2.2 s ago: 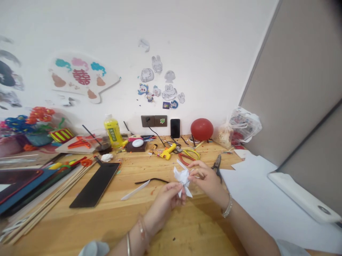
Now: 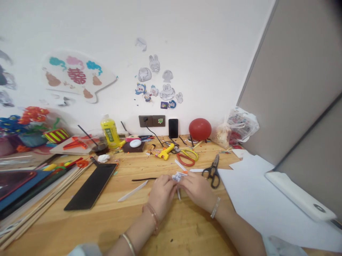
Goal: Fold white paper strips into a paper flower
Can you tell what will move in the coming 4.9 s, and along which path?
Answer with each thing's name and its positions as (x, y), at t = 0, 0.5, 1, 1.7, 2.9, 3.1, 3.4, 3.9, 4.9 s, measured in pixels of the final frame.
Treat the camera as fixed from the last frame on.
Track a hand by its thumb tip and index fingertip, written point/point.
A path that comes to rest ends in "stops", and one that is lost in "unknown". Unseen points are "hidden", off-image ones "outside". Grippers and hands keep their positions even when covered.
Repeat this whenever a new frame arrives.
short wooden stick: (178, 184) (178, 185) (178, 184) (177, 186) hidden hidden hidden hidden (182, 175)
bent black strip: (146, 178) (147, 180) (147, 181) (147, 178) (161, 166) stops
left hand: (176, 185)/(178, 186) (176, 185)/(176, 190) (177, 186)/(177, 190) (175, 187)/(174, 187) (176, 185)/(179, 188) (176, 186)/(178, 188) (176, 185)/(177, 187) (176, 185)/(177, 183) (175, 187)/(178, 176)
right hand: (180, 184)/(180, 187) (179, 185)/(179, 184) (179, 187)/(178, 189) (181, 186)/(179, 187) (180, 187)/(178, 189) (180, 187)/(178, 190) (179, 187)/(177, 189) (180, 187)/(177, 189) (187, 177)/(182, 176)

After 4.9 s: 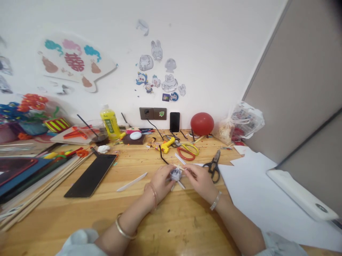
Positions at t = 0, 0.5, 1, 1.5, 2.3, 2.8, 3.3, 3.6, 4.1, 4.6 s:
short wooden stick: (181, 169) (174, 179) (175, 179) (175, 177) hidden hidden (173, 180) (184, 165) (191, 164) (187, 168)
left hand: (174, 180)/(178, 170) (168, 181)/(175, 173) (173, 178)/(175, 177) (172, 176)/(174, 178) (173, 177)/(174, 180) (173, 178)/(173, 178) (171, 180)/(174, 174) (171, 181)/(173, 163) (173, 182)/(178, 168) (179, 176)/(181, 168)
right hand: (186, 170)/(182, 169) (181, 179)/(177, 180) (179, 179)/(175, 179) (178, 178)/(174, 179) (179, 179)/(175, 182) (179, 179)/(176, 184) (178, 178)/(176, 181) (189, 168)/(185, 167) (182, 167)/(182, 166) (179, 174)/(176, 169)

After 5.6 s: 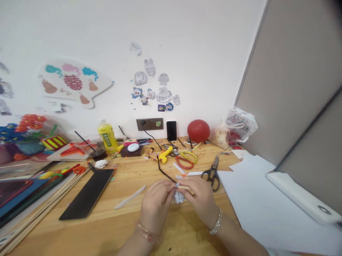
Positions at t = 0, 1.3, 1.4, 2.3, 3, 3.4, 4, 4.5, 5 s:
white paper flower: (179, 195) (183, 207) (185, 209) (185, 209) (181, 207) (181, 206) (182, 208) (179, 205) (176, 203)
short wooden stick: (184, 187) (183, 183) (183, 183) (185, 185) (184, 186) (182, 191) (184, 193) (182, 192) (184, 195)
left hand: (173, 189)/(176, 190) (179, 196)/(176, 200) (180, 197)/(175, 200) (181, 202)/(178, 197) (176, 196)/(178, 197) (172, 198)/(178, 198) (174, 200)/(177, 199) (178, 189)/(173, 191) (176, 184)/(171, 189)
right hand: (178, 189)/(177, 185) (181, 194)/(180, 193) (181, 196)/(180, 194) (181, 200)/(180, 195) (180, 196)/(178, 192) (181, 194)/(178, 196) (182, 196)/(178, 195) (178, 193)/(175, 194) (177, 197)/(175, 199)

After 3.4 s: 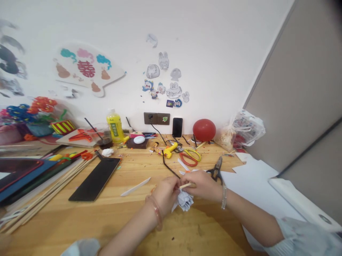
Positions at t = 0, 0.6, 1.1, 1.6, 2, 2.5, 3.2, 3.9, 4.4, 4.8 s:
white paper flower: (184, 200) (185, 202) (183, 199) (180, 197) (178, 196) (178, 197) (177, 198) (182, 197) (181, 194) (182, 197)
short wooden stick: (186, 186) (187, 188) (185, 187) (189, 189) (189, 196) (189, 198) (187, 205) (184, 184) (181, 181) (180, 184)
left hand: (176, 191)/(182, 192) (177, 194)/(180, 193) (183, 183)/(177, 185) (181, 179)/(175, 183) (174, 178)/(174, 183) (174, 179)/(175, 183) (173, 179)/(174, 183) (175, 182)/(178, 182) (175, 183)/(179, 184) (183, 210)/(180, 191)
right hand: (185, 189)/(182, 190) (186, 191)/(182, 189) (182, 187)/(179, 188) (182, 191)/(179, 193) (181, 192)/(176, 193) (182, 194)/(174, 192) (181, 201)/(173, 191) (188, 180)/(187, 187) (185, 181)/(184, 187) (182, 185)/(184, 195)

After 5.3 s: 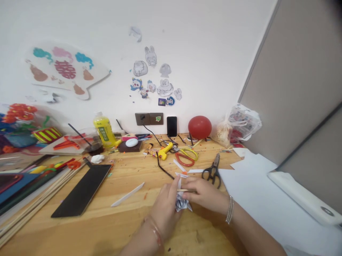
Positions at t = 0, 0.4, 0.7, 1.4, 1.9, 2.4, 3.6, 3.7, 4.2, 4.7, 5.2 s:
white paper flower: (182, 201) (183, 201) (182, 200) (181, 197) (180, 195) (180, 192) (182, 194) (182, 195) (182, 195) (176, 192) (174, 192)
short wooden stick: (183, 191) (187, 190) (189, 187) (182, 188) (180, 185) hidden (187, 175) (188, 181) (189, 184) (184, 197) (184, 203)
left hand: (177, 205)/(181, 177) (179, 203)/(183, 175) (178, 202)/(183, 175) (177, 188)/(181, 192) (174, 182)/(175, 178) (176, 182)/(179, 190) (178, 183)/(183, 189) (179, 183)/(184, 187) (178, 183)/(185, 186) (177, 182)/(175, 185) (174, 179)/(171, 184)
right hand: (180, 197)/(178, 197) (183, 198)/(180, 197) (181, 194)/(181, 194) (183, 188)/(179, 182) (185, 189)/(180, 189) (184, 186)/(181, 186) (189, 182)/(184, 176) (186, 185)/(183, 186) (183, 192)/(182, 190) (182, 190)/(179, 196) (179, 192)/(174, 193)

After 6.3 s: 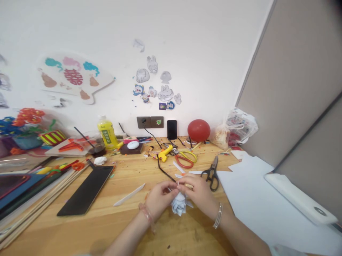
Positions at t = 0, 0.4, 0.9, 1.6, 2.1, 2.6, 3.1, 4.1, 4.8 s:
white paper flower: (180, 203) (181, 198) (183, 199) (182, 196) (180, 216) (178, 214) (181, 216) (180, 214) (182, 209)
short wooden stick: (188, 186) (193, 178) (192, 185) (195, 195) (187, 187) (185, 187) (184, 189) (187, 191) (187, 187)
left hand: (181, 190)/(181, 190) (179, 187)/(174, 187) (179, 189)/(182, 187) (179, 192)/(182, 192) (182, 202)/(178, 201) (179, 200)/(176, 202) (178, 203)/(179, 204) (177, 202)/(179, 203) (177, 189)/(178, 194)
right hand: (178, 186)/(176, 186) (185, 179)/(182, 178) (181, 187)/(178, 183) (180, 189)/(182, 191) (179, 204)/(181, 197) (178, 201)/(181, 198) (181, 203)/(181, 200) (182, 201)/(180, 199) (181, 197)/(179, 198)

